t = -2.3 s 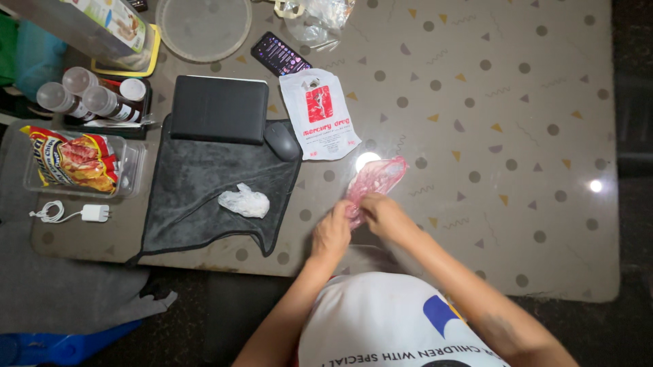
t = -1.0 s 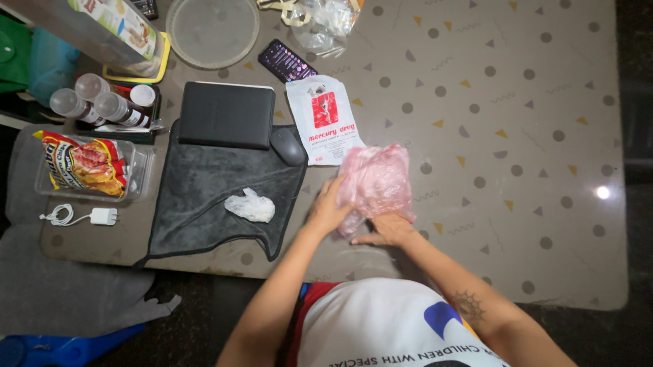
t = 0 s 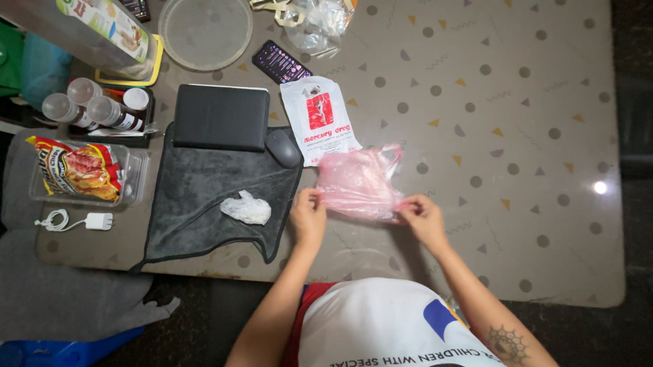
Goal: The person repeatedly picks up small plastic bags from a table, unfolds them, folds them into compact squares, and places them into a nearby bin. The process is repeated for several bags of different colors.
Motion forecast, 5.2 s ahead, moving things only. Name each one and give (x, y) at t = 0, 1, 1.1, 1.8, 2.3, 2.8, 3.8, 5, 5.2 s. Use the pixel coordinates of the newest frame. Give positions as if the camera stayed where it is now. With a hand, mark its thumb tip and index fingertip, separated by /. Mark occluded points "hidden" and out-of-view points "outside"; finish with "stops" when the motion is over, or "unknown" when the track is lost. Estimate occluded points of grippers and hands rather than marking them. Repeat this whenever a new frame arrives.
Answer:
pink plastic bag: (358, 186) (358, 203) (358, 207) (366, 227) (367, 214) (360, 193) (358, 217) (360, 212) (360, 207)
left hand: (323, 199)/(317, 193) (349, 260)/(348, 228) (355, 267)/(352, 234) (323, 224)/(321, 226) (335, 213)/(332, 213) (309, 219)/(306, 205) (322, 254)/(332, 238) (329, 241)/(329, 224) (324, 224)/(325, 218)
right hand: (404, 208)/(403, 204) (409, 236)/(418, 211) (405, 229)/(419, 203) (394, 215)/(394, 200) (403, 225)/(406, 219) (434, 201)/(442, 197) (393, 249)/(384, 235) (381, 234)/(381, 217) (387, 219)/(387, 212)

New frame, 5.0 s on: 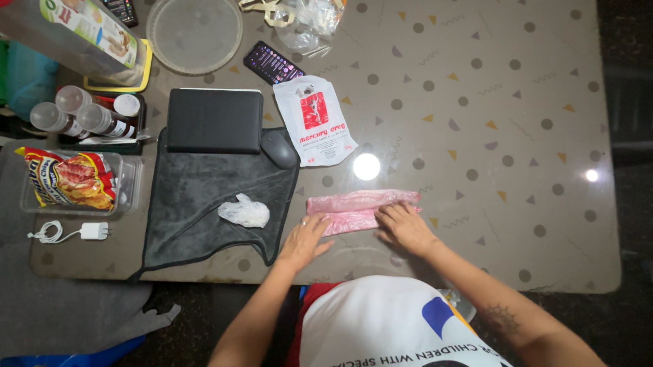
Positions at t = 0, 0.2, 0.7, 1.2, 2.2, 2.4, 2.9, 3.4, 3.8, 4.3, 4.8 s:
pink plastic bag: (358, 210) (358, 205) (350, 203) (356, 210) (312, 187) (313, 183) (317, 185) (328, 184) (349, 180) (346, 180) (366, 181)
left hand: (328, 239)/(328, 223) (323, 222)/(323, 217) (321, 204)/(314, 202) (348, 222)/(342, 185) (321, 186)/(335, 175) (327, 190)/(341, 176) (342, 224)/(346, 173) (346, 225)/(347, 175) (345, 198)/(358, 182) (353, 220)/(358, 184) (355, 209)/(370, 201)
right hand: (381, 231)/(379, 214) (386, 216)/(385, 209) (377, 202)/(381, 188) (381, 205)/(383, 200) (358, 237)/(347, 226) (357, 224)/(350, 216) (359, 216)/(363, 206) (374, 240)/(355, 217) (367, 228)/(360, 220) (366, 229)/(362, 207) (371, 216)/(367, 204)

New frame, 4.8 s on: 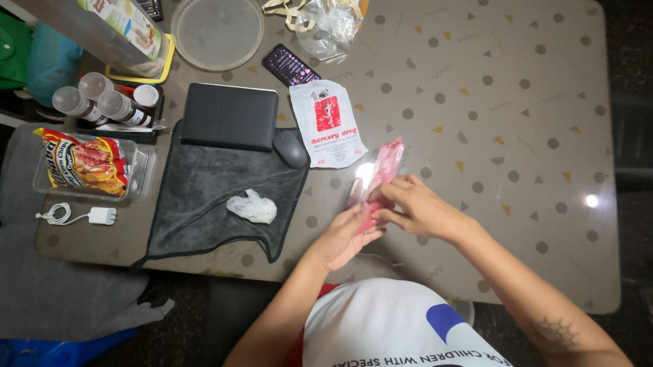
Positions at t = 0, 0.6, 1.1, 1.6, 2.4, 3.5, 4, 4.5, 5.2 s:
pink plastic bag: (377, 183) (367, 189) (368, 193) (366, 219) (346, 231) (343, 222) (344, 228) (343, 216) (351, 207)
left hand: (365, 211)/(379, 204) (352, 201)/(373, 198) (353, 194)/(377, 195) (362, 221)/(367, 217) (340, 236)/(337, 222) (343, 231)/(339, 225) (340, 230)/(338, 226) (336, 217)/(334, 208) (339, 205)/(350, 194)
right hand: (381, 217)/(377, 206) (376, 229)/(365, 215) (372, 215)/(379, 202) (374, 214)/(370, 192) (361, 235)/(362, 232) (349, 220)/(348, 215) (348, 234)/(346, 226) (349, 219)/(347, 214) (356, 213)/(351, 208)

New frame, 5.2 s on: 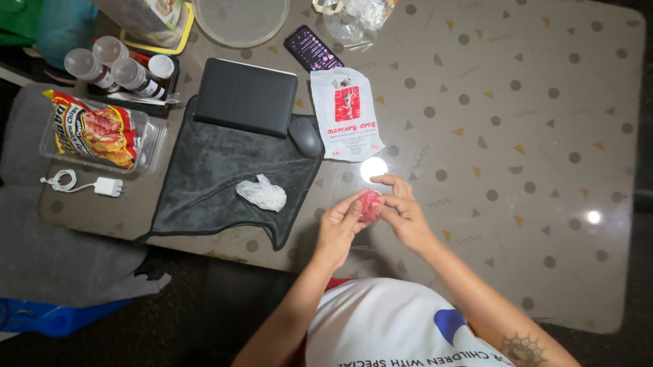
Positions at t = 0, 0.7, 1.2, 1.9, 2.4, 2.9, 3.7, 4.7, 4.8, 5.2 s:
pink plastic bag: (369, 206) (379, 203) (375, 206) (371, 202) (381, 200) (391, 208) (427, 305) (396, 310) (393, 310) (384, 312)
left hand: (358, 202)/(369, 192) (375, 205)/(381, 190) (374, 206)/(382, 193) (370, 202)/(381, 191) (376, 201)/(383, 191) (392, 212)/(397, 211) (464, 266)/(465, 276) (439, 281)/(437, 281) (435, 298)/(433, 295) (439, 347)/(436, 340)
right hand: (374, 212)/(370, 207) (395, 202)/(397, 193) (385, 211)/(380, 208) (378, 218)/(376, 210) (388, 208)/(385, 205) (409, 213)/(404, 213) (473, 326)/(470, 313) (440, 345)/(436, 343) (437, 350)/(432, 349) outside

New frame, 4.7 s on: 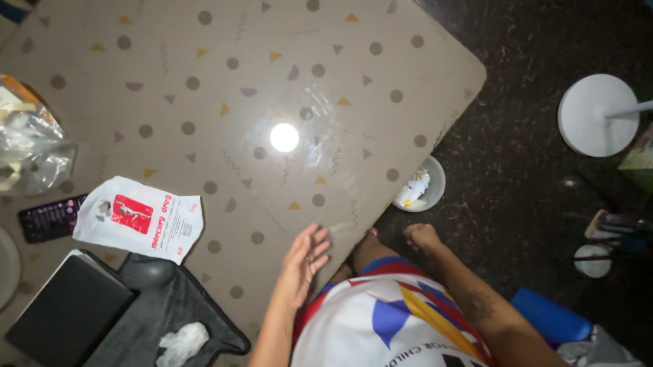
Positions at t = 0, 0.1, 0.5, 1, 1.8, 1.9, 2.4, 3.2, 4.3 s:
pink plastic bag: (364, 236) (365, 237) (366, 241) (366, 241) (366, 241) (363, 238) (373, 234) (400, 183) hidden
translucent white plastic bag: (183, 344) (183, 344) (183, 344) (183, 344) (183, 344) (183, 344) (183, 344) (183, 344) (267, 247)
left hand: (304, 237)/(317, 226) (319, 248)/(327, 237) (370, 263)/(374, 252) (396, 270)/(395, 267) (392, 244)/(390, 242) (394, 247)/(391, 244) (408, 246)/(407, 246) (349, 284)/(341, 286) (219, 294)/(213, 291)
right hand: (402, 229)/(399, 230) (403, 235)/(401, 236) (418, 255)/(420, 252) (415, 244)/(415, 241) (378, 245)/(374, 236) (376, 245)/(373, 239) (382, 234)/(380, 230) (419, 257)/(418, 256) (261, 238)/(265, 236)

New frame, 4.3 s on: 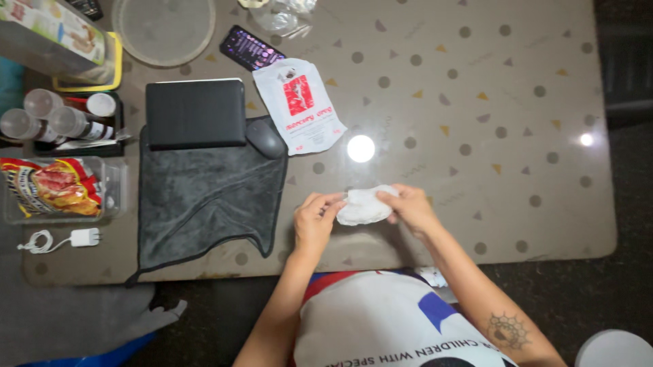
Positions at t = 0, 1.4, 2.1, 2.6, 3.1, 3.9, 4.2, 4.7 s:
translucent white plastic bag: (365, 206) (372, 208) (381, 222) (368, 193) (367, 202) (383, 184) (359, 184) (366, 184)
left hand: (340, 204)/(338, 197) (349, 204)/(351, 198) (355, 228)/(355, 210) (347, 220)/(335, 208) (338, 205)/(332, 205) (350, 200)/(348, 191) (401, 230)/(402, 211) (370, 188)/(329, 159)
right hand: (380, 196)/(378, 197) (404, 191)/(407, 188) (424, 222)/(415, 212) (405, 209)/(404, 198) (410, 202)/(416, 195) (426, 199)/(438, 181) (396, 200)/(394, 189) (400, 207)/(399, 196)

